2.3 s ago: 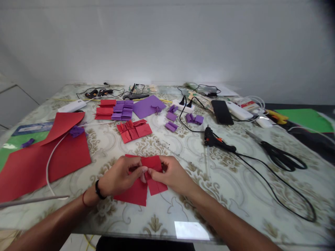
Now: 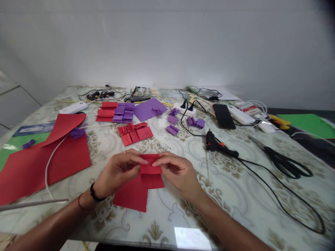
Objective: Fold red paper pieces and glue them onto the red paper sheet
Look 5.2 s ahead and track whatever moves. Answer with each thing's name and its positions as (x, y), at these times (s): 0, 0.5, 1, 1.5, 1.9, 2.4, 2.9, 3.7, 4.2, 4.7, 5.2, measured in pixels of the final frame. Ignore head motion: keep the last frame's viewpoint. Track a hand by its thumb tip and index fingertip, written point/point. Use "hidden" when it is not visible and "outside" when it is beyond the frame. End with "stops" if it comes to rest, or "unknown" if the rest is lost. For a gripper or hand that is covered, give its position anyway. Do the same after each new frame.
small folded red paper piece: (151, 172) (150, 174) (150, 175) (149, 176) (148, 173) (148, 177) (151, 179) (149, 176) (147, 180) stops
left hand: (140, 166)/(149, 165) (144, 167)/(144, 168) (145, 165)/(141, 170) (144, 165)/(139, 161) (143, 163)/(142, 161) (143, 163)/(143, 167) (148, 171)/(146, 170) (144, 166)/(141, 169) (143, 165)/(137, 167) (146, 167)/(148, 165) (144, 164)/(147, 169)
right hand: (158, 167)/(152, 168) (153, 165)/(152, 169) (153, 164)/(162, 171) (151, 164)/(159, 159) (154, 163)/(154, 159) (149, 172)/(148, 167) (151, 167)/(150, 169) (152, 163)/(153, 165) (151, 166)/(155, 171) (150, 165)/(149, 168) (151, 163)/(152, 163)

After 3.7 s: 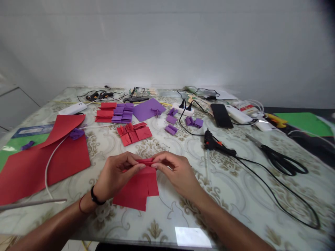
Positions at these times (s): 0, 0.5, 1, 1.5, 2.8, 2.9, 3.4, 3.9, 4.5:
small folded red paper piece: (148, 176) (146, 179) (148, 178) (148, 179) (148, 179) (147, 177) (147, 177) (147, 182) (145, 156)
left hand: (143, 165)/(140, 168) (142, 165)/(136, 167) (145, 167)/(147, 164) (143, 164)/(146, 168) (145, 168)/(147, 168) (145, 169)/(147, 171) (145, 167)/(149, 168) (145, 170)/(143, 178) (145, 150)/(140, 153)
right hand: (151, 163)/(152, 165) (150, 166)/(154, 170) (149, 165)/(148, 167) (150, 163)/(151, 162) (149, 164)/(149, 162) (149, 165)/(148, 169) (149, 165)/(149, 169) (147, 167)/(147, 172) (151, 150)/(144, 147)

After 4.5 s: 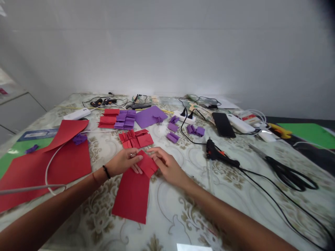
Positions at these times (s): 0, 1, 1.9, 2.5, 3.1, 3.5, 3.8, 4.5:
small folded red paper piece: (147, 164) (148, 157) (148, 156) (147, 156) (146, 157) (149, 155) (155, 153) (161, 157)
left hand: (147, 158)/(142, 161) (146, 156)/(144, 154) (146, 159)/(148, 149) (145, 160)/(148, 154) (144, 161)/(143, 157) (145, 160)/(145, 157) (146, 162)/(150, 158) (148, 166)/(158, 164)
right hand: (153, 158)/(146, 155) (153, 159)/(151, 154) (154, 156)/(150, 154) (152, 158)/(153, 160) (152, 158)/(156, 164) (153, 156)/(158, 150) (151, 155)/(153, 157) (153, 155)/(152, 151)

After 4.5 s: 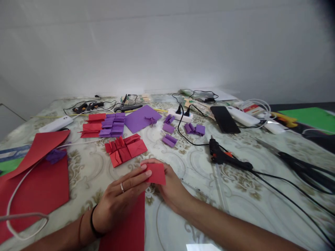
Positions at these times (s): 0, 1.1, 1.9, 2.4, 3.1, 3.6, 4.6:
small folded red paper piece: (155, 174) (137, 176) (138, 170) (144, 174) (140, 174) (140, 172) (137, 179)
left hand: (139, 188)/(151, 185) (132, 179)/(136, 172) (138, 172)/(140, 170) (137, 174)/(144, 168) (134, 171)/(141, 167) (139, 167)/(139, 163) (134, 175)/(136, 166)
right hand: (144, 172)/(143, 165) (145, 182)/(140, 172) (144, 176)/(142, 169) (145, 171)/(144, 168) (141, 172)/(141, 169) (143, 167)/(144, 164) (144, 179)/(140, 169)

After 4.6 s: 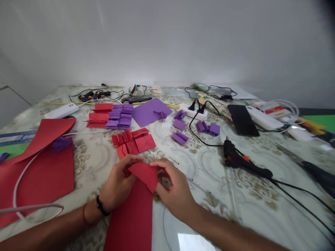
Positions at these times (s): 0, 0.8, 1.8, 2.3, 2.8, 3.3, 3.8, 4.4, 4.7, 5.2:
small folded red paper piece: (145, 175) (137, 171) (138, 183) (143, 174) (161, 171) (161, 186) (164, 193) (149, 171) (148, 178) (147, 175)
left hand: (141, 171)/(144, 161) (136, 167)/(139, 155) (148, 179)/(146, 176) (131, 168)/(137, 159) (146, 186)/(152, 176) (155, 185)/(151, 180) (156, 191)/(152, 189) (143, 168)/(143, 166) (144, 171)/(145, 164) (143, 165)/(141, 172)
right hand: (152, 176)/(149, 165) (150, 180)/(145, 164) (144, 183)/(152, 189) (141, 195)/(143, 165) (157, 163)/(155, 160) (152, 178)/(150, 173) (150, 184)/(152, 180) (157, 176)/(148, 169) (151, 171)/(150, 177) (153, 167)/(152, 176)

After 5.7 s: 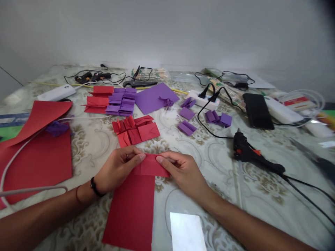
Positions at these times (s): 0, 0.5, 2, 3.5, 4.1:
small folded red paper piece: (150, 165) (151, 171) (147, 184) (145, 158) (146, 157)
left hand: (146, 155)/(144, 163) (149, 161)/(147, 166) (149, 168)/(145, 178) (151, 169)/(151, 174) (148, 171)/(145, 177)
right hand: (157, 157)/(155, 164) (155, 161)/(153, 167) (153, 168)/(153, 172) (152, 166)/(153, 169) (154, 172)/(156, 173)

